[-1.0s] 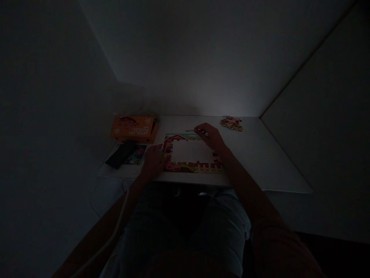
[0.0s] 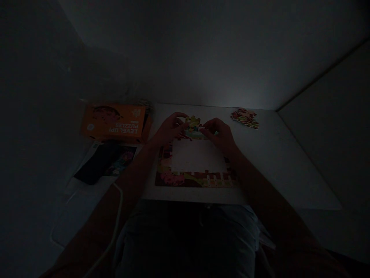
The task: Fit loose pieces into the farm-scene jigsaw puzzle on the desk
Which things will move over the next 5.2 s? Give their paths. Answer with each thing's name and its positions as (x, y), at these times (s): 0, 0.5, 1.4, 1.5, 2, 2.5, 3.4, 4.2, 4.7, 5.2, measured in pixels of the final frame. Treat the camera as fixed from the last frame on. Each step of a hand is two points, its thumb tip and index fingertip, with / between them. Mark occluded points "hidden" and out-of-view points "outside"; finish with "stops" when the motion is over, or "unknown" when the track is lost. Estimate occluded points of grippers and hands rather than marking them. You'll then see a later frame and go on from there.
yellow-green puzzle piece: (194, 123) (199, 126) (207, 129) (206, 132) (201, 134) (201, 134) (204, 127) (200, 137) (200, 128) (202, 127)
blue overalls puzzle piece: hidden (195, 135) (190, 122) (191, 122) (186, 120) (186, 133) (188, 131) (189, 135) stops
left hand: (189, 125)/(187, 119) (194, 132)/(192, 125) (188, 124)/(182, 123) (188, 126)/(183, 122) (187, 125)/(182, 119) (193, 142)/(189, 135) (189, 140)/(188, 127) (196, 136)/(195, 135) (193, 127)/(190, 126) (195, 130)/(191, 126)
right hand: (200, 129)/(204, 128) (201, 127)/(205, 128) (209, 123)/(207, 123) (207, 126)/(205, 126) (204, 141)/(206, 133) (206, 140)/(207, 133) (207, 133)/(208, 122) (203, 132)/(203, 125) (201, 136)/(203, 122) (202, 136)/(204, 122)

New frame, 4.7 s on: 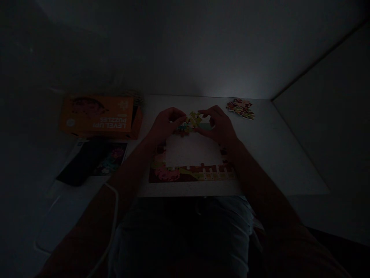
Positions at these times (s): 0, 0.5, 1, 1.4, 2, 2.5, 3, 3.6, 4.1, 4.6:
yellow-green puzzle piece: (194, 120) (197, 118) (209, 112) stops
blue overalls puzzle piece: (183, 130) (185, 130) (183, 128) (184, 125) (187, 125) (188, 137) (186, 157) stops
left hand: (187, 119)/(183, 118) (189, 122)/(184, 118) (183, 136)/(179, 125) (184, 133)/(183, 119) (190, 135)/(186, 118) (176, 108)/(173, 113) (173, 109)/(170, 116) stops
right hand: (195, 128)/(197, 113) (197, 128)/(198, 113) (208, 120)/(213, 110) (207, 116)/(213, 110) (190, 137)/(193, 126) (192, 147)/(194, 135) (194, 177)/(185, 160) (192, 185)/(183, 166) (193, 183)/(182, 170) (237, 104)/(248, 104)

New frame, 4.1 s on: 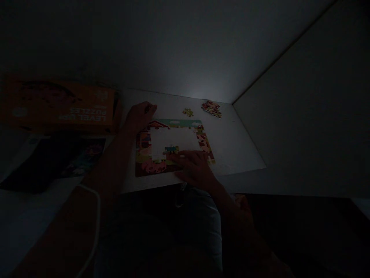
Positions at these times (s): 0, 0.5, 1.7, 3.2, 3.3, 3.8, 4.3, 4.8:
right hand: (179, 173)/(169, 162) (209, 105)/(218, 106) (207, 116)/(208, 108) (214, 121)/(216, 113) (210, 121)/(213, 114) (211, 126)/(213, 117) (203, 120)/(209, 111) (210, 117)/(214, 112)

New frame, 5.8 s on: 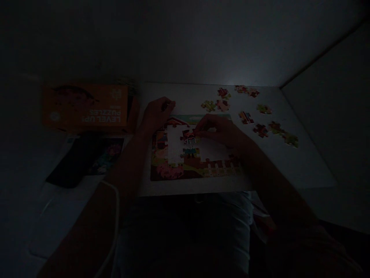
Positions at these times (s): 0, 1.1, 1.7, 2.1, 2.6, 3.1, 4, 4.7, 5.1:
spotted cow body puzzle piece: (253, 92) (253, 92) (253, 92) (253, 92) (253, 92) (255, 91) (252, 79) (232, 112) (223, 127)
right hand: (195, 135)/(198, 131) (194, 145)/(185, 145) (196, 145)/(186, 149) (197, 147)/(186, 149) (211, 120)/(207, 118) (251, 96)/(257, 92) (259, 81)/(262, 88) (229, 112)/(229, 112) (222, 129)/(226, 121)

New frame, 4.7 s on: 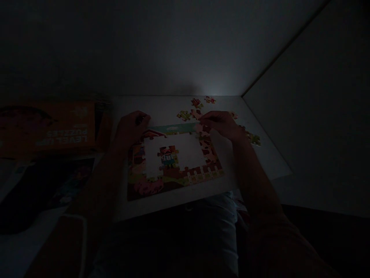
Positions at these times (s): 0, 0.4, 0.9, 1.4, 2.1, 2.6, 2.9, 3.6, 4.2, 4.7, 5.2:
spotted cow body puzzle piece: (203, 122) (198, 135) (196, 132) (195, 149) stops
cow head puzzle piece: (210, 100) (210, 100) (210, 100) (210, 100) (210, 100) (210, 100) (209, 100) (207, 102) (185, 144) (184, 149) (180, 151)
right hand: (200, 123)/(201, 122) (197, 137)/(200, 130) (198, 138)/(200, 128) (200, 151)/(198, 147) (198, 164)/(195, 146) (204, 156)/(202, 143) (212, 105)/(214, 101) (207, 103)/(215, 103) (187, 153)/(185, 139) (188, 159)/(181, 144) (184, 158)/(179, 147)

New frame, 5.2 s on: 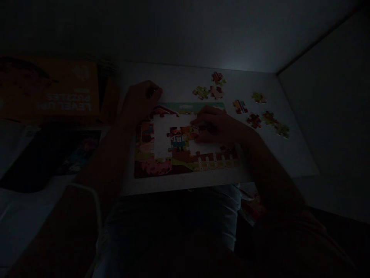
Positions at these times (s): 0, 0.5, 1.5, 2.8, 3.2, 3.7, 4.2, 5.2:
pale pink puzzle piece: (216, 92) (216, 92) (216, 92) (216, 92) (216, 91) (219, 89) (206, 120) (211, 145)
right hand: (197, 141)/(192, 128) (197, 141)/(193, 129) (198, 141)/(193, 127) (254, 91)/(254, 89) (217, 97)/(220, 91) (224, 94)/(228, 89) (213, 112)/(211, 107) (216, 153)/(209, 140)

